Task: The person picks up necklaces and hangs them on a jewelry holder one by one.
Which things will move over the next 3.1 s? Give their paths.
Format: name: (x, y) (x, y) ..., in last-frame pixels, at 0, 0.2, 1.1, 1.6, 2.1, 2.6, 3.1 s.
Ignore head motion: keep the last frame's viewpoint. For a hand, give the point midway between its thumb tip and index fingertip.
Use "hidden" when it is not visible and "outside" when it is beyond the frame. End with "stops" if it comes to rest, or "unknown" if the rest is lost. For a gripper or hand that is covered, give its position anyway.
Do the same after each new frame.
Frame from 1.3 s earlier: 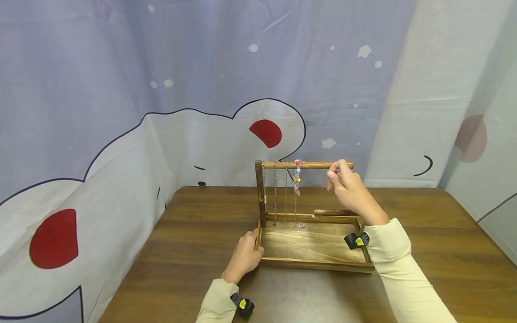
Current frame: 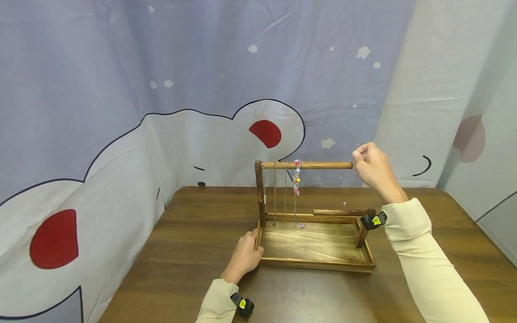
thin chain necklace with small pearl pendant: (349, 181) (340, 179) (322, 183) (318, 185) (307, 187) (312, 189) (311, 190)
right hand: (351, 154) (346, 154) (324, 156) (314, 158) (307, 161) (310, 161) (323, 167)

